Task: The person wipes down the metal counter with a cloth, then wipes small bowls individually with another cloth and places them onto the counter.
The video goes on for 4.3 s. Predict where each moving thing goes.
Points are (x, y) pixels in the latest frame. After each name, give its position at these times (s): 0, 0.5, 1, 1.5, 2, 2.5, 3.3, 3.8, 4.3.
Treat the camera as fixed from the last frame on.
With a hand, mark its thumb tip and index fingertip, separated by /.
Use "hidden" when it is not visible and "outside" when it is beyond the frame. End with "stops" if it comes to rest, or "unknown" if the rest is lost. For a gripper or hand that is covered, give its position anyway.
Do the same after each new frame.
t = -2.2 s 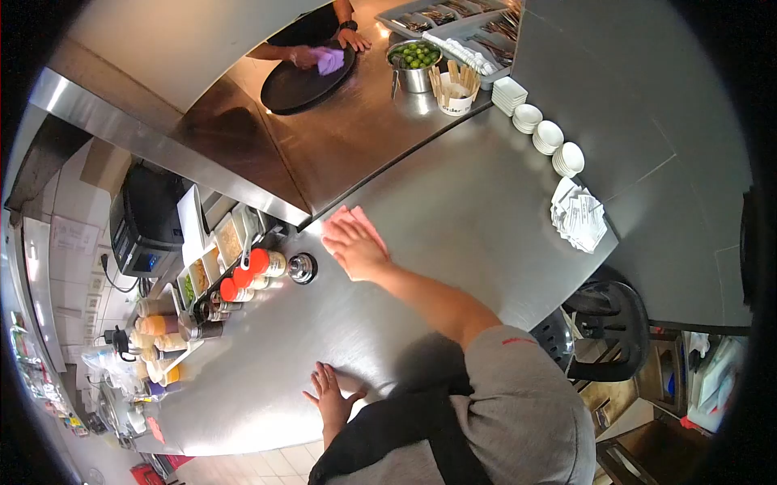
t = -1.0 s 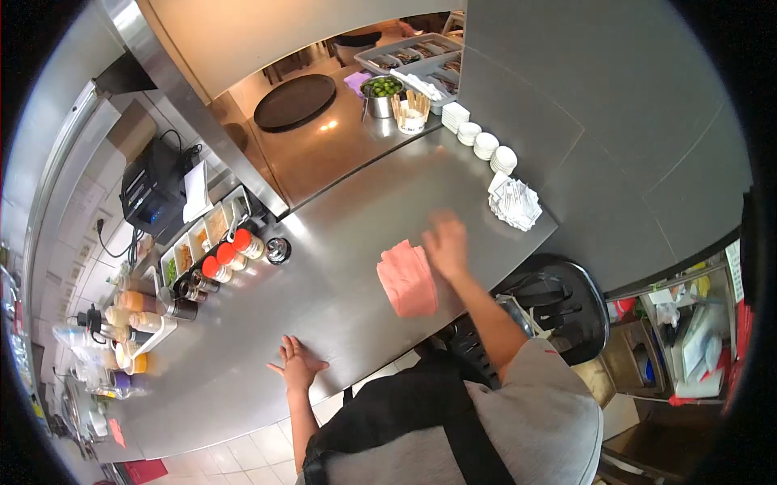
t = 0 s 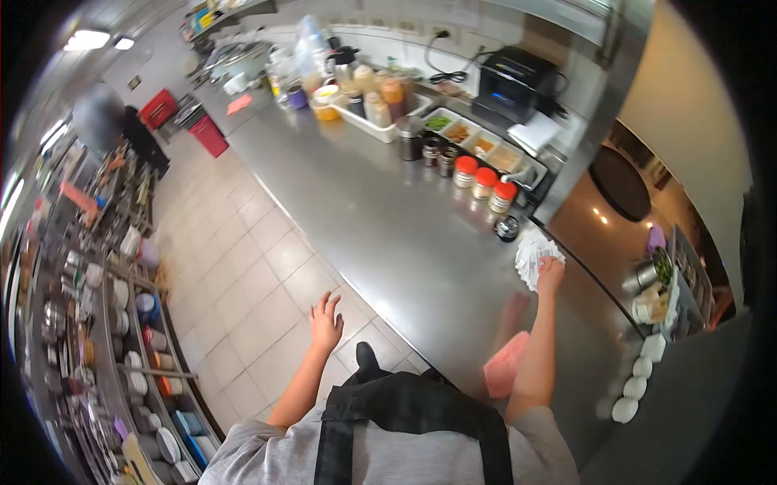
blue-gray cloth: hidden hidden (218, 54) (218, 54) (218, 54) (218, 54) (218, 54) (218, 52) (205, 75)
left hand: (339, 320)/(337, 300) (282, 402)/(279, 404) (244, 283)/(245, 280) (224, 330)/(225, 332) (208, 254)/(210, 258) (177, 212)/(176, 214) (193, 85)/(193, 83) (213, 60)/(213, 57) unknown
right hand: (547, 260)/(544, 261) (406, 270)/(409, 259) (307, 243)/(305, 239) (248, 189)/(245, 189) (194, 159)/(191, 162) (208, 129)/(207, 130) (206, 99)/(205, 99) (213, 115)/(215, 115) unknown

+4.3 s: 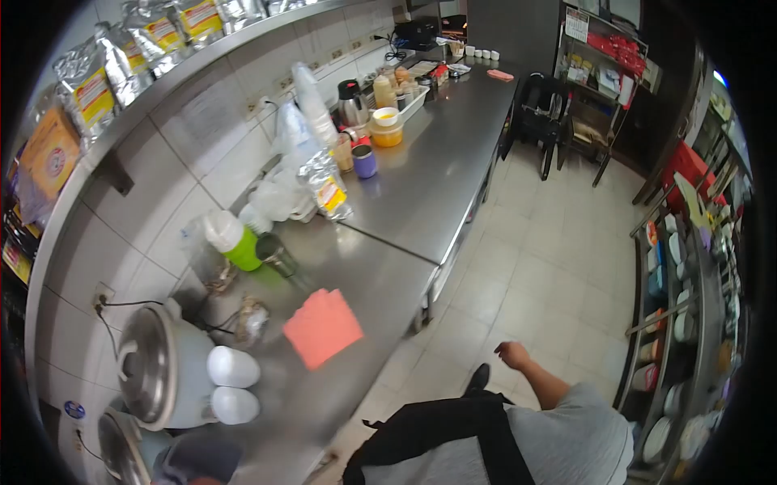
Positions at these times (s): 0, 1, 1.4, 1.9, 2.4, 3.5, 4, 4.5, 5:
blue-gray cloth: (207, 437) (587, 159) (587, 126) (562, 92) (534, 73) (509, 75) (501, 83) stops
small white bowl: (495, 55) (495, 55) (495, 55) (495, 55) (495, 55) (492, 61) (476, 75) (480, 80) (491, 66)

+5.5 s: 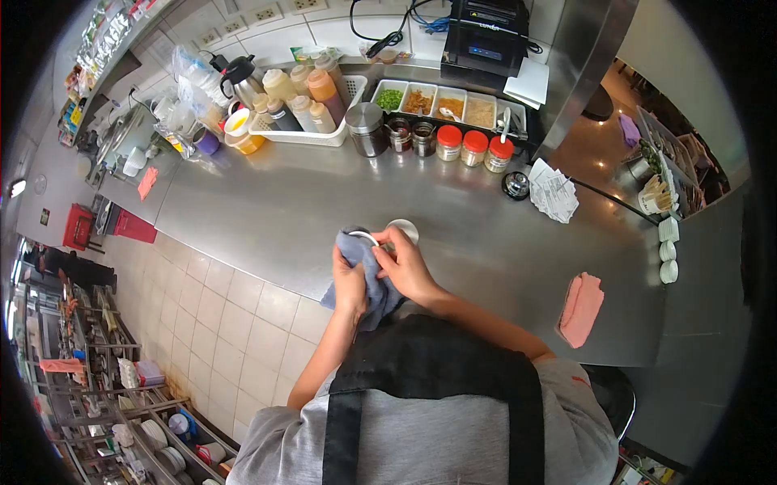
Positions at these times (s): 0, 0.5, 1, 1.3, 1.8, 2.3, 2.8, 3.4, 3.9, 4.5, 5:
small white bowl: (364, 241) (366, 238) (370, 247) (413, 196) (427, 202) (427, 202) (427, 202) (427, 202) (427, 202) (427, 202) hidden
small white bowl: (403, 230) (403, 230) (403, 230) (403, 230) (401, 236) (387, 247) (388, 248) (389, 249) (392, 252) (428, 197) (426, 200)
left hand: (367, 252)/(359, 236) (359, 240)/(355, 235) (350, 251)/(353, 250) (336, 262)/(340, 266) (344, 259)/(356, 260) (373, 253)/(368, 243) (375, 258)/(372, 240) (374, 258)/(367, 237) (367, 249)/(365, 244) (339, 259)/(342, 255) (349, 257)/(358, 255)
right hand: (377, 248)/(377, 238) (377, 241)/(368, 228) (378, 245)/(363, 231) (424, 199)/(421, 184) (410, 225)/(414, 219) (382, 244)/(380, 240) (386, 241)/(387, 241) (391, 241)/(389, 238) (390, 247)/(390, 240) (440, 193)/(443, 190) (412, 231)/(416, 223)

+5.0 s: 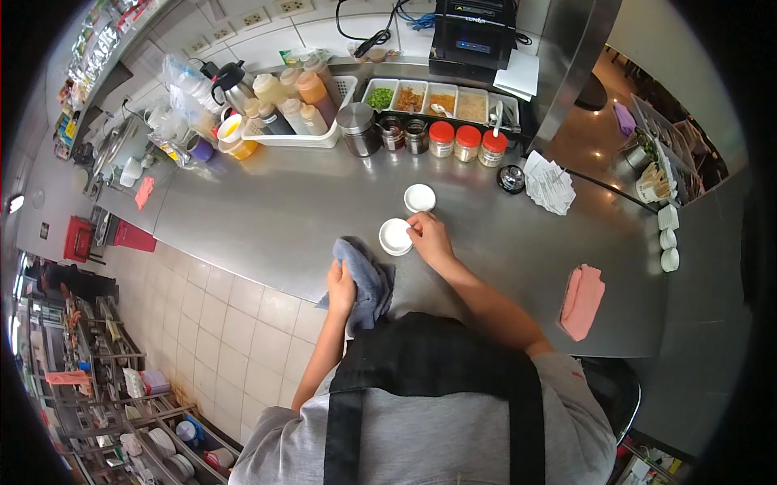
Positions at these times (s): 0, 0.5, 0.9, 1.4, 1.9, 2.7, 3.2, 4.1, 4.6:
small white bowl: (396, 235) (365, 244) (339, 238) (324, 239) (375, 261) (362, 246) (362, 246) (353, 242) (366, 249)
left hand: (345, 258)/(354, 256) (360, 248)/(353, 236) (329, 242)/(321, 228) (333, 248)/(322, 234) (364, 264)/(367, 250) (349, 256)/(354, 247) (349, 253)/(351, 242) (348, 247)/(349, 236) (351, 256)/(357, 247)
right hand: (407, 230)/(411, 222) (378, 250)/(372, 240) (372, 299)/(381, 288) (384, 298)/(392, 287) (368, 250)/(361, 243) (377, 251)/(379, 250) (373, 249)/(373, 243) stops

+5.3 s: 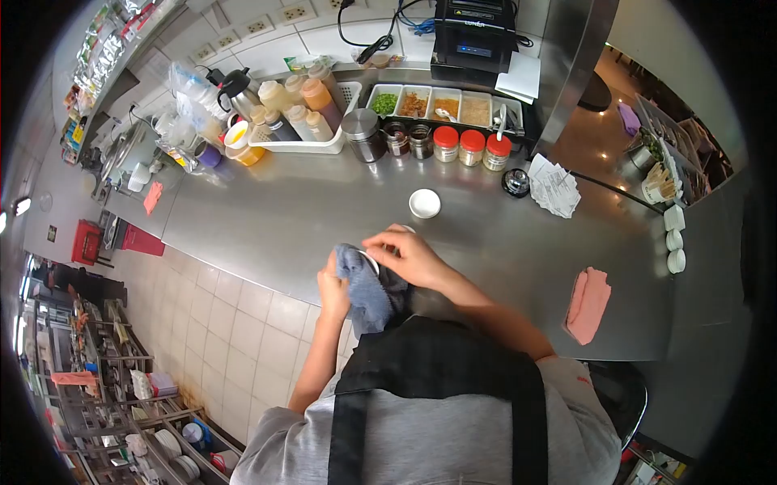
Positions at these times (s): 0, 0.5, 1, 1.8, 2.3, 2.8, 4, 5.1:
blue-gray cloth: (369, 292) (316, 294) (327, 281) (355, 282) (353, 281) (366, 272) stops
small white bowl: (368, 262) (426, 199) stops
small white bowl: (404, 230) (404, 230) (397, 240) (356, 244) (342, 235) (342, 250) hidden hidden
left hand: (347, 267)/(347, 251) (251, 284)/(254, 269) (317, 265)/(324, 251) (369, 252)/(359, 232) (337, 243)/(333, 228) (346, 266)/(342, 237) (347, 259)/(348, 242) (359, 251)/(356, 250)
right hand: (375, 256)/(368, 249) (434, 196)/(435, 196) (409, 231)/(411, 225) (377, 242)/(377, 242) (370, 272)/(374, 253) (384, 236)/(378, 227) (367, 255)/(380, 250) (379, 252)/(386, 245)

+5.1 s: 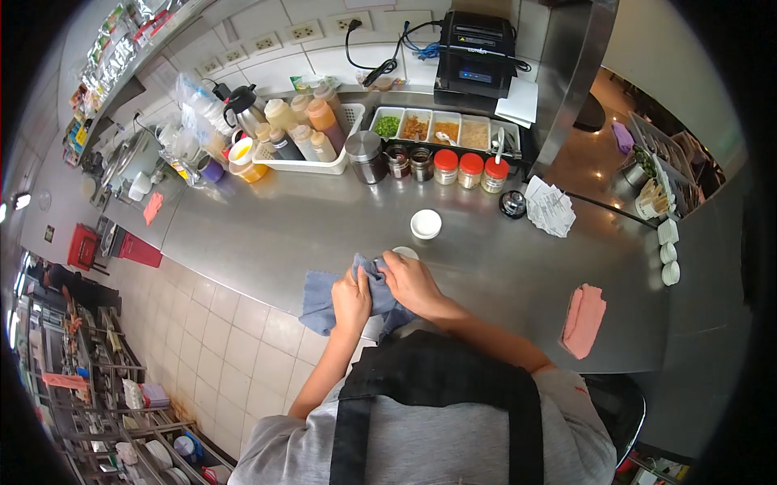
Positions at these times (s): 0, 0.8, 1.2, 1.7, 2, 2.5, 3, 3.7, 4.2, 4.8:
blue-gray cloth: (370, 293) (375, 294) (371, 293) (372, 298) (360, 291) (351, 294) (347, 290) (367, 292) (360, 281) (374, 296)
small white bowl: hidden hidden (374, 259) (385, 265) (425, 230) (423, 223) stops
small white bowl: (404, 255) (404, 255) (404, 255) (404, 255) (404, 255) (404, 255) (406, 244) (356, 266) (340, 261) hidden
left hand: (362, 270)/(360, 269) (372, 265)/(363, 269) (357, 267)/(356, 259) (366, 262)/(356, 269) (323, 269)/(325, 284) (300, 275)/(309, 273) (294, 266)/(311, 259) (350, 253)/(351, 248) (331, 266)/(323, 250) (362, 270)/(357, 263)
right hand: (382, 271)/(390, 264) (387, 275)/(393, 267) (371, 276)/(389, 271) (388, 267)/(398, 267) (437, 230)/(440, 231) (429, 223)/(441, 219) (416, 238)/(423, 238) (383, 268)/(380, 252) (386, 273)/(390, 273) (376, 276)/(379, 264)

